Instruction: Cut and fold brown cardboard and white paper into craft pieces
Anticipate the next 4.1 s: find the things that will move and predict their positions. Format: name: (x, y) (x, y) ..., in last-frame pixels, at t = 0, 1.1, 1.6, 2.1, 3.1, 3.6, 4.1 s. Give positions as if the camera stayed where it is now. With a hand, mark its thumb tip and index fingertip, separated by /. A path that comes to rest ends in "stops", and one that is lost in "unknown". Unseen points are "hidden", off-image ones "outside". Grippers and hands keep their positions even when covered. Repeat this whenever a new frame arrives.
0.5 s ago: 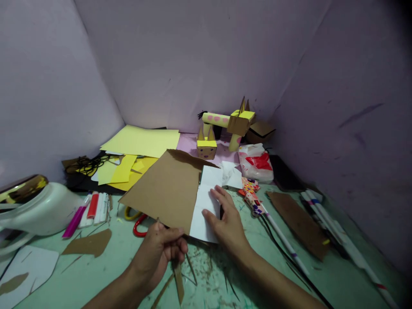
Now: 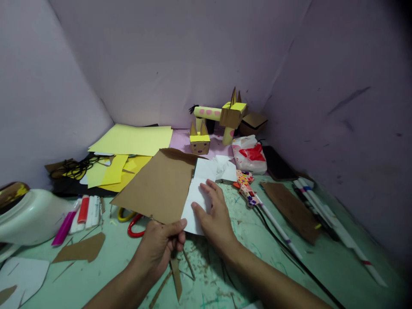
large brown cardboard sheet: (164, 186) hidden (140, 188) (149, 181) (168, 184) (174, 192) (179, 192)
creased white paper strip: (200, 194) hidden hidden hidden (173, 204) (153, 217) (153, 211)
torn white paper scrap: (225, 169) (232, 153) (235, 156) stops
right hand: (196, 203)/(198, 186) (221, 163)/(224, 149) (199, 156)/(198, 149) (220, 154)/(216, 160) (175, 184)/(181, 193) (161, 195)/(164, 204) (162, 195)/(166, 201)

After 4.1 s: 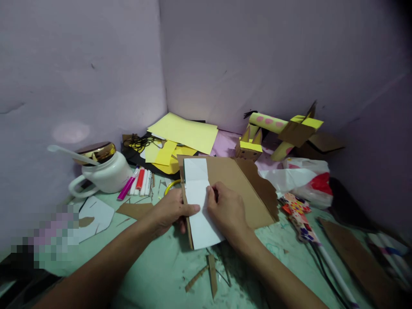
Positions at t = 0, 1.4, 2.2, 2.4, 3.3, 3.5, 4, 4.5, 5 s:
large brown cardboard sheet: (229, 193) (248, 192) (243, 189) (240, 187) (234, 180) (234, 179) (234, 179) (233, 179) (237, 172)
creased white paper strip: (200, 201) (215, 199) (211, 212) (212, 212) (214, 205) (213, 206) (213, 206) (212, 205) (223, 206)
left hand: (206, 209)/(202, 200) (222, 202)/(214, 198) (201, 175)/(194, 167) (201, 177)/(192, 168) (202, 176)/(193, 167) (201, 176)/(192, 166) (200, 175)/(191, 167) (196, 175)/(190, 167) (204, 179)/(192, 174)
right hand: (209, 189)/(209, 195) (230, 221)/(224, 200) (237, 235)/(228, 207) (239, 232)/(231, 203) (242, 223)/(237, 199) (241, 224)/(235, 200) (238, 228)/(233, 205) (236, 231)/(234, 204) (248, 216)/(239, 197)

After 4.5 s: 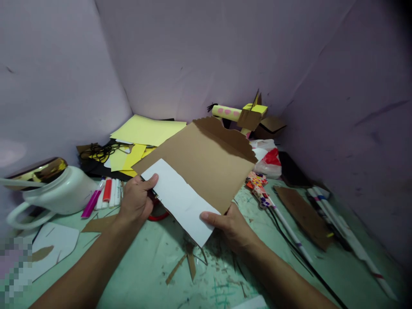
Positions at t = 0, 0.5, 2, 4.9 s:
large brown cardboard sheet: (196, 170) (199, 163) (179, 153) (211, 199)
creased white paper strip: (180, 199) (190, 197) (173, 188) (211, 238)
right hand: (202, 216)/(200, 193) (211, 200)/(207, 186) (208, 215)/(201, 191) (327, 210)/(325, 216)

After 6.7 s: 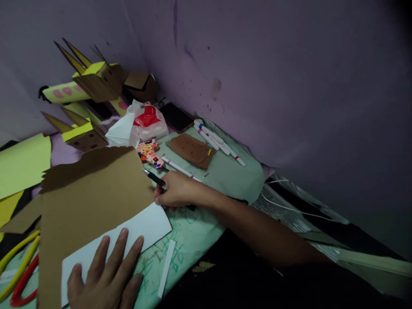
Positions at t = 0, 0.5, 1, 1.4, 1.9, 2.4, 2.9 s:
creased white paper strip: (117, 249) (114, 252) (119, 254) (129, 253) (145, 246) (158, 242) (158, 242)
black pen: (164, 185) (161, 187) (165, 188) (158, 204) (154, 209) (142, 214) (127, 220)
right hand: (157, 200)/(157, 203) (161, 201)/(158, 202) (160, 203)/(157, 200) (143, 216)/(145, 218) (139, 225)/(143, 223) unknown

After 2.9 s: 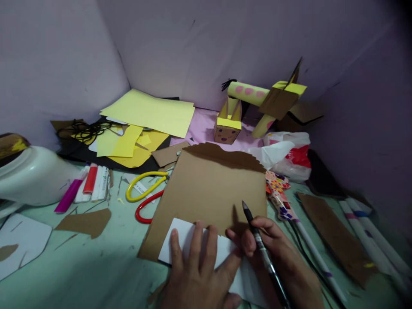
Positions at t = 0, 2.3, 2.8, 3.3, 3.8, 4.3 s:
black pen: (264, 253) (210, 197) (216, 202) (228, 207) (243, 213) (250, 217)
left hand: (239, 294)/(241, 248) (220, 261)/(229, 260) (238, 283)/(227, 265) (238, 285)/(227, 266) (237, 285)/(232, 256) (234, 283)/(230, 255)
right hand: (262, 232)/(254, 225) (189, 207)/(179, 211) (198, 211)/(189, 213) (211, 215)/(202, 217) (226, 221)/(217, 221) (234, 224)/(225, 224)

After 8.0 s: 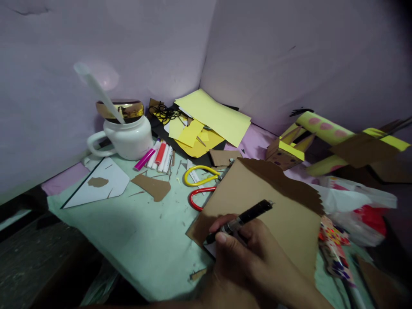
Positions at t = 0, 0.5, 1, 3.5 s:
black pen: (238, 222) (235, 220) (244, 209) outside
right hand: (218, 233)/(209, 235) (218, 232)/(209, 237) (226, 214)/(219, 220) outside

